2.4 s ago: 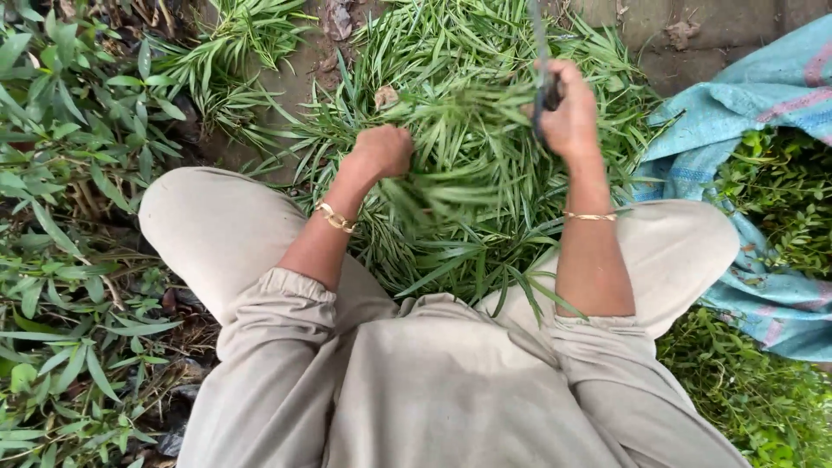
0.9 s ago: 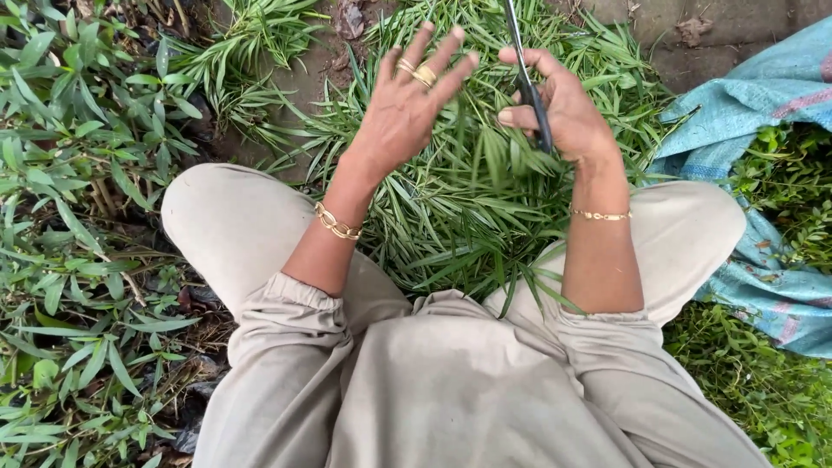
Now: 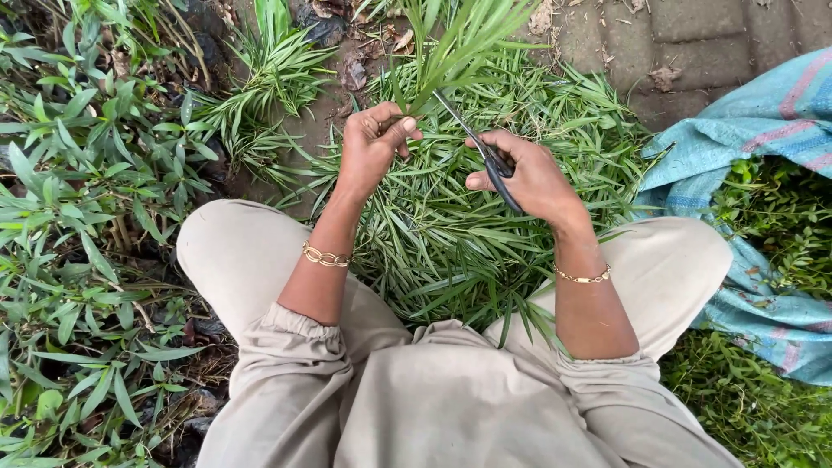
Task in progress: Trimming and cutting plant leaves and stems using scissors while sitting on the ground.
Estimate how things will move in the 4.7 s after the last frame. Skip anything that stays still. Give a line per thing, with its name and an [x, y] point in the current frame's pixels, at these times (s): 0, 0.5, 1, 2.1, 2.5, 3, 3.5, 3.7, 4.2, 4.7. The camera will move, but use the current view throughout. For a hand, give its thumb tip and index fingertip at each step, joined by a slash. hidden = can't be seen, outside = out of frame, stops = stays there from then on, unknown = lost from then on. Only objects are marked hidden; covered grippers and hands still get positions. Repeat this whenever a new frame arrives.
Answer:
black-handled scissors: [480, 146] [477, 146] [515, 138] [462, 156] [462, 161] [565, 70] [471, 110] [461, 111] [461, 112] [579, 64]
small bunch of narrow leaves: [266, 88] [266, 88] [266, 88] [296, 82] [260, 123] [470, 131] hidden hidden hidden hidden
bunch of leafy green stems: hidden hidden hidden outside outside outside outside outside outside [455, 47]
narrow-leaved sprig: [449, 52] [454, 50] [457, 73] hidden hidden hidden hidden hidden hidden hidden
left hand: [413, 120]/[415, 117] [416, 122]/[420, 118] [437, 145]/[438, 148] [284, 78]/[278, 71] [240, 159]/[222, 142] [396, 123]/[375, 61] [412, 8]/outside [416, 4]/outside outside [404, 104]/[412, 60]
right hand: [464, 186]/[470, 146] [464, 186]/[470, 149] [493, 172]/[496, 126] [451, 177]/[466, 157] [446, 179]/[461, 159] [531, 95]/[547, 80] [467, 139]/[479, 99] [466, 135]/[467, 99] [465, 141]/[469, 96] [554, 69]/[567, 64]

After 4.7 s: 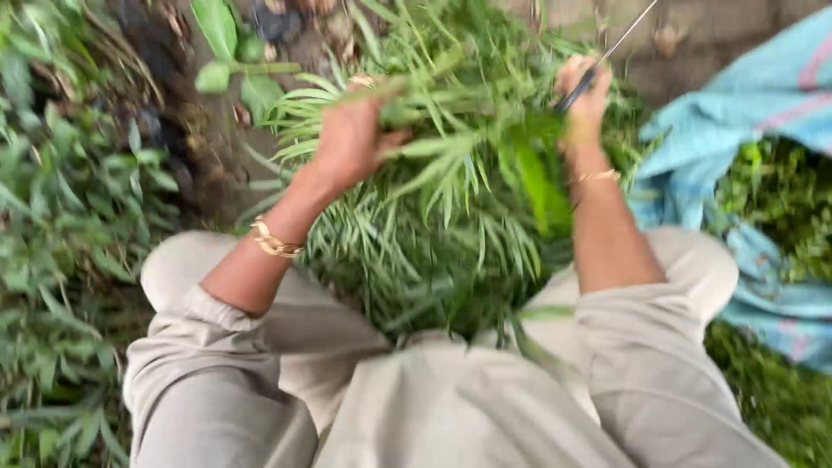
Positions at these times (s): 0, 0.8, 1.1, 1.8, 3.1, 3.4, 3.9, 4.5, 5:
black-handled scissors: [598, 65] [439, 214] [439, 207] [495, 197] [460, 226] [465, 224] [479, 247] [492, 186] [441, 218]
branching leafy stem: hidden hidden hidden [381, 141] [414, 108] [433, 121] [453, 123] hidden hidden
left hand: [399, 142]/[403, 94] [381, 269]/[383, 265] [426, 316]/[417, 310] [431, 224]/[434, 230] [367, 181]/[360, 174] [361, 181]/[354, 179] [377, 188]/[373, 187] [311, 153]/[313, 159] [290, 149]/[281, 135]
right hand: [568, 73]/[583, 65] [464, 229]/[444, 206] [457, 241]/[447, 204] [450, 234]/[475, 199] [436, 262]/[453, 215] [441, 253]/[459, 218] [451, 258]/[465, 227] [485, 217]/[489, 186] [468, 237]/[455, 209]

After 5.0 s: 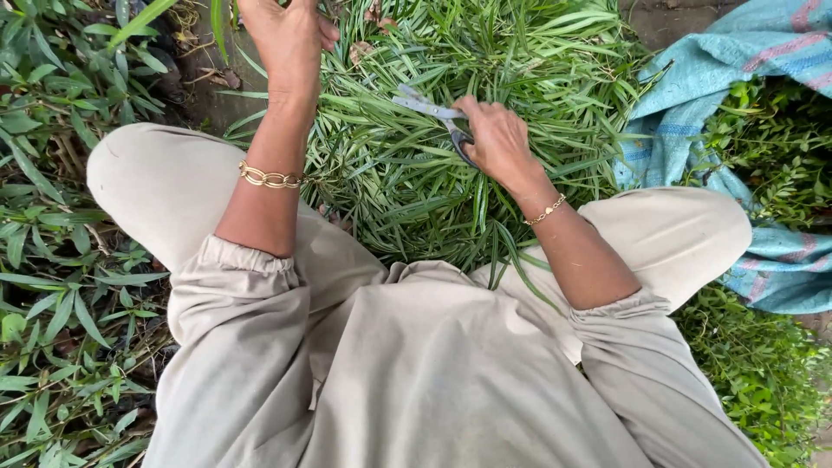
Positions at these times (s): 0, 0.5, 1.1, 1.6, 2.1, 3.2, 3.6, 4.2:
black-handled scissors: [449, 117] [606, 40] [597, 25] [590, 34] [503, 83] [630, 64] outside outside
branching leafy stem: hidden [583, 15] [598, 16] outside outside [486, 27] hidden hidden
left hand: outside [378, 92]/[370, 89] [493, 117]/[500, 127] [445, 74]/[444, 92] [425, 50]/[426, 63] [460, 98]/[461, 110] [386, 86]/[351, 76] outside
right hand: [473, 141]/[464, 108] [553, 80]/[582, 29] [515, 78]/[547, 14] [537, 60]/[567, 8] [477, 125]/[490, 73] [574, 98]/[601, 36] [545, 5]/outside [407, 1]/outside

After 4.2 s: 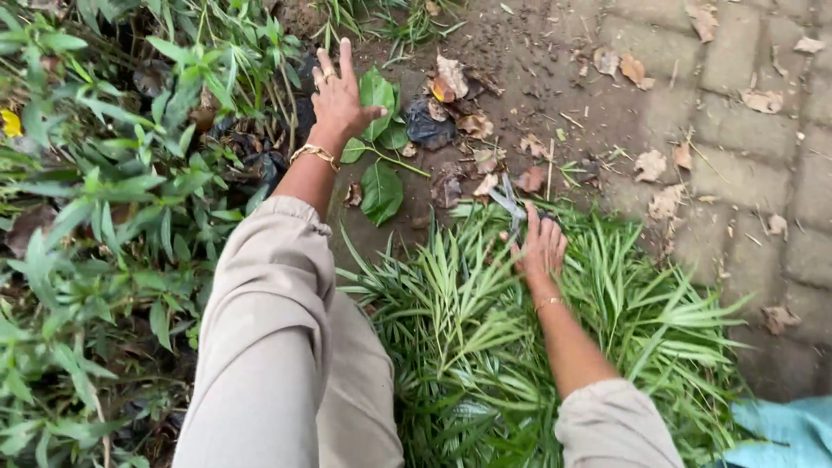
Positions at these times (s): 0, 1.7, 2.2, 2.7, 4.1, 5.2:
black-handled scissors: [515, 213] [512, 244] [520, 225] [757, 315] [679, 319] [640, 384]
bunch of long green leaves: [383, 18] [387, 47] [457, 144] [616, 365] hidden hidden
narrow-leaved sprig: hidden hidden hidden hidden [591, 312] [577, 235]
left hand: [382, 117]/[345, 45] [368, 56]/[368, 20] unknown
right hand: [509, 235]/[534, 201] [494, 259]/[524, 233] [512, 252]/[532, 221] [766, 286]/[763, 288] [651, 307]/[686, 288] [595, 394]/[613, 337]

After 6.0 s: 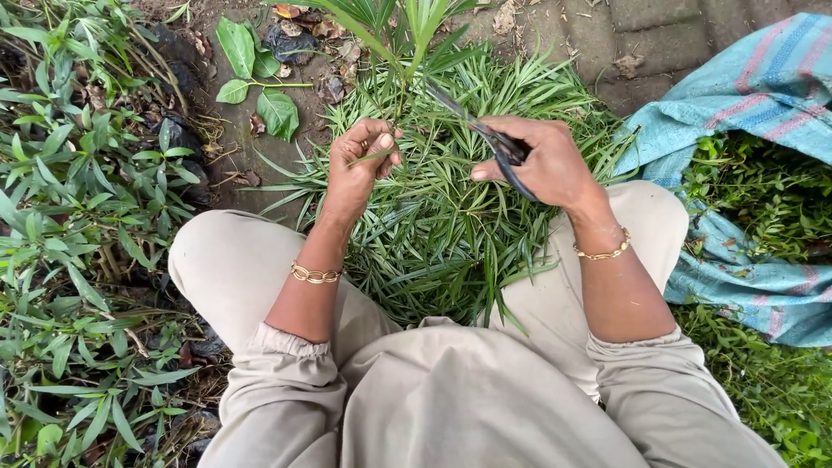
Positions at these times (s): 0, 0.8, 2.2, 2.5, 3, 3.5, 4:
black-handled scissors: [484, 133] [473, 143] [592, 197] [602, 195] [555, 213] [513, 186] [488, 205]
long-leaved sprig: hidden hidden [543, 169] [463, 96] [454, 101] [474, 113] [388, 100]
left hand: [390, 133]/[397, 132] [393, 140]/[402, 139] [450, 178]/[472, 170] [421, 142]/[437, 151] [422, 144]/[433, 151] [437, 158]/[445, 168] [373, 128]/[386, 137]
right hand: [475, 175]/[475, 128] [464, 179]/[468, 131] [567, 207]/[587, 185] [576, 195]/[595, 173] [531, 260]/[534, 200] [491, 208]/[494, 177] [470, 236]/[476, 205]

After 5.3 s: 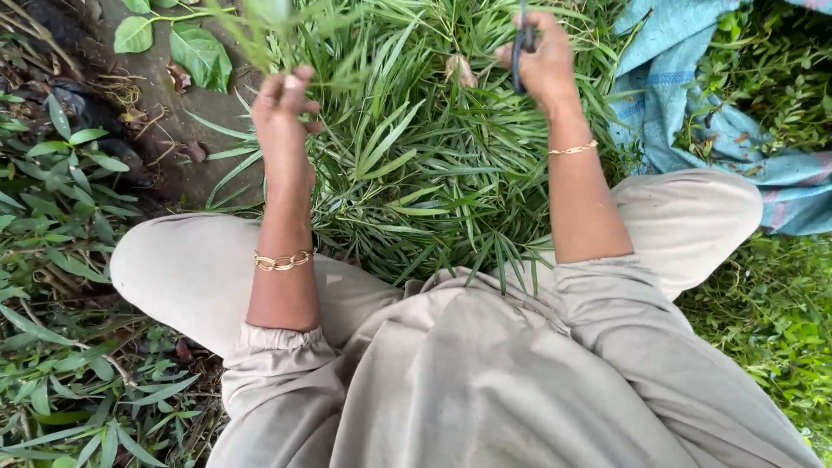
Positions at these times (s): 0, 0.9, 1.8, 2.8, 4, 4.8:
black-handled scissors: [521, 36] [788, 56] [517, 126] [588, 102] [584, 94] [638, 129]
thin leafy stem: hidden hidden [407, 45] [347, 77] hidden hidden
left hand: [301, 89]/[311, 74] [458, 158]/[464, 142] [438, 104]/[440, 87] [366, 105]/[369, 101] [468, 179]/[467, 96] [422, 71]/[431, 62]
right hand: [497, 50]/[513, 22] [739, 2]/outside [491, 172]/[511, 114] [557, 96]/[591, 87] [595, 77]/[610, 75] [604, 130]/[640, 101]

